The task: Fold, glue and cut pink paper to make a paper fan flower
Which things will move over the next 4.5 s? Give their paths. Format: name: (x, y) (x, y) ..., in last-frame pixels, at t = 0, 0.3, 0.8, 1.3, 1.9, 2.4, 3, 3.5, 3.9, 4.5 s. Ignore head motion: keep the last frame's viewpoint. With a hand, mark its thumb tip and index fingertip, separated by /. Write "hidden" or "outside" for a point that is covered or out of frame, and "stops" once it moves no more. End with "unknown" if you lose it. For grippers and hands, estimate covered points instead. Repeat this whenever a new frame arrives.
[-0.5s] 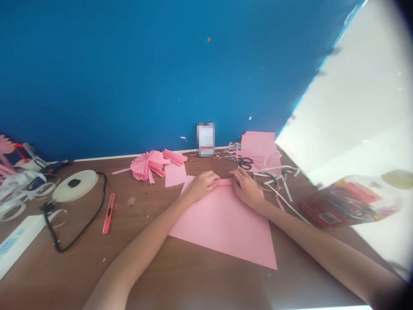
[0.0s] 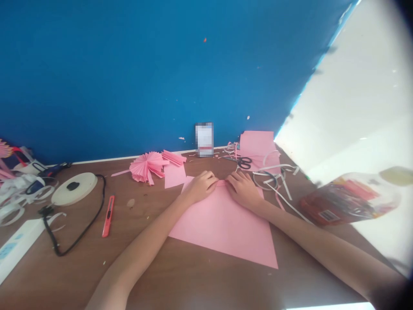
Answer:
left hand: (217, 184)/(220, 183) (215, 185)/(216, 180) (215, 184)/(215, 183) (213, 184)/(212, 186) (218, 182)/(212, 183) (217, 182)/(212, 185) (215, 181)/(213, 178) (214, 181)/(214, 179) (213, 180)/(214, 180) (209, 176)/(208, 174)
right hand: (229, 183)/(229, 184) (229, 183)/(228, 184) (231, 186)/(230, 187) (234, 189)/(230, 189) (234, 192)/(227, 189) (228, 190)/(224, 188) (230, 188)/(229, 189) (234, 185)/(235, 186) (229, 184)/(229, 183) (234, 182)/(230, 180)

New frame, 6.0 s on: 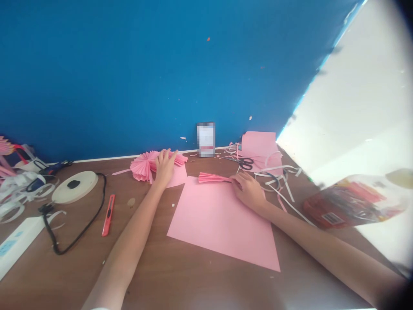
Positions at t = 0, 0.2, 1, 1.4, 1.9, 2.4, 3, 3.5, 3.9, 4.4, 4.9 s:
pleated pink paper strip: (215, 178) (213, 179) (214, 177) (221, 169) (221, 177) (231, 178) (228, 177) (237, 173) stops
pleated pink paper strip: (177, 158) (176, 159) (175, 150) (202, 168) (207, 171) (203, 170) (206, 168) (207, 165) (214, 168) stops
thin white tape roll: (269, 183) (269, 183) (269, 183) (269, 183) (269, 183) (268, 179) (242, 172) (231, 184) (228, 185) stops
left hand: (167, 166)/(177, 152) (171, 165)/(181, 157) (174, 147)/(173, 142) (201, 163)/(202, 161) (209, 170)/(207, 167) (203, 171)/(203, 165) (209, 172)/(205, 162) (213, 176)/(213, 162) (217, 179)/(221, 166) (217, 181)/(224, 169) (215, 177)/(219, 165)
right hand: (236, 181)/(230, 180) (235, 181)/(229, 181) (236, 181)/(232, 180) (238, 182)/(233, 177) (231, 188)/(228, 186) (260, 180)/(256, 179) (239, 177)/(230, 173) (226, 193)/(218, 187) (224, 195)/(216, 190) stops

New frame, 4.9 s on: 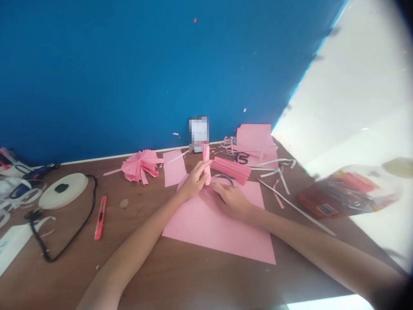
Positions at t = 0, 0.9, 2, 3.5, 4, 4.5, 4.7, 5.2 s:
left hand: (209, 173)/(213, 161) (209, 173)/(213, 160) (213, 179)/(217, 163) (216, 183)/(221, 166) (215, 180)/(218, 165) (213, 179)/(215, 164) (212, 176)/(212, 161) (214, 179)/(216, 163)

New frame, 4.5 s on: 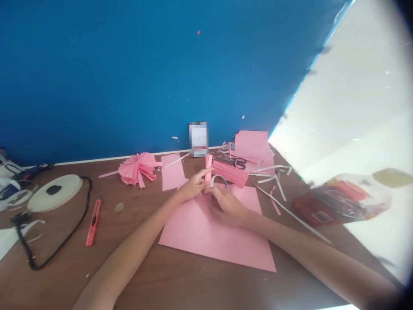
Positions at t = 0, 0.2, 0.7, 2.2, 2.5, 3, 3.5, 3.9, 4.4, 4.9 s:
pleated pink paper strip: (208, 171) (207, 171) (208, 171) (206, 169) (205, 168) (207, 171) (206, 168) (196, 172) (199, 177) (199, 180)
thin white tape roll: (219, 183) (224, 179) (220, 180) (224, 180) (229, 180) stops
left hand: (212, 184)/(214, 169) (211, 180)/(211, 166) (212, 184)/(214, 168) (213, 185)/(209, 163) (214, 185)/(209, 160) (215, 189)/(209, 165) (214, 186)/(209, 161) (212, 183)/(211, 166) (214, 188)/(213, 168) (214, 190)/(214, 173)
right hand: (217, 205)/(207, 195) (221, 200)/(211, 187) (217, 204)/(206, 191) (220, 197)/(213, 192) (223, 190)/(220, 185) (221, 189)/(218, 186) (222, 189)/(218, 185) stops

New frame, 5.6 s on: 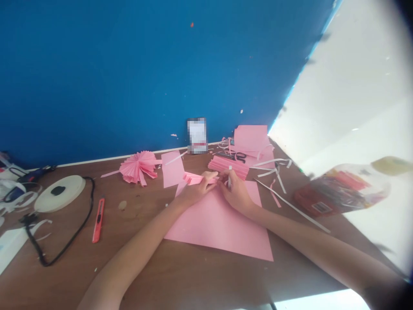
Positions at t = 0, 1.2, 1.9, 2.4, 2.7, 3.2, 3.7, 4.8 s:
pleated pink paper strip: (201, 179) (191, 164) (191, 164) (193, 164) (192, 164) (198, 167) (186, 165) (197, 166)
thin white tape roll: (230, 177) (228, 178) (224, 181) (223, 183) (223, 183) (215, 180) (205, 170) (215, 182)
left hand: (214, 187)/(215, 174) (203, 177)/(206, 170) (203, 177)/(205, 160) (204, 174)/(208, 170) (203, 173)/(205, 172) (207, 177)/(204, 177) (197, 169)/(197, 177) (205, 176)/(204, 181)
right hand: (222, 183)/(220, 177) (222, 185)/(219, 181) (228, 182)/(226, 174) (234, 180)/(231, 175) (229, 183)/(227, 177) (221, 190)/(214, 184) (224, 191)/(216, 187) (224, 185)/(223, 175)

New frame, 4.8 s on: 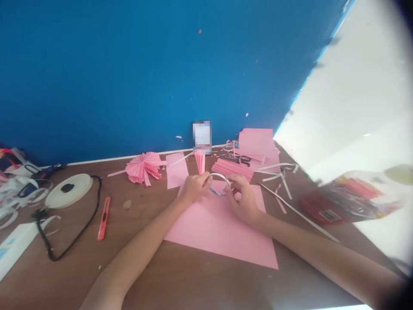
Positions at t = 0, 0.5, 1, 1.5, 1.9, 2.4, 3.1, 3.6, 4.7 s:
pleated pink paper strip: (201, 168) (203, 169) (199, 168) (198, 167) (188, 165) (187, 164) (194, 166) (198, 167) (207, 172)
thin white tape roll: (219, 184) (216, 189) (213, 185) (213, 182) (206, 173) (205, 170) (211, 181) (232, 180) (237, 171)
left hand: (209, 178)/(208, 183) (211, 180)/(209, 186) (209, 175)/(206, 184) (208, 173)/(206, 182) (199, 168)/(201, 176) (196, 165)/(199, 174) (205, 173)/(210, 169) (208, 176)/(206, 160) (203, 169)/(192, 155)
right hand: (228, 188)/(227, 178) (226, 188)/(225, 180) (225, 190)/(225, 182) (226, 190)/(224, 182) (228, 188)/(226, 179) (228, 186)/(232, 168) (219, 196)/(214, 194) (225, 188)/(223, 184) (225, 185)/(230, 168)

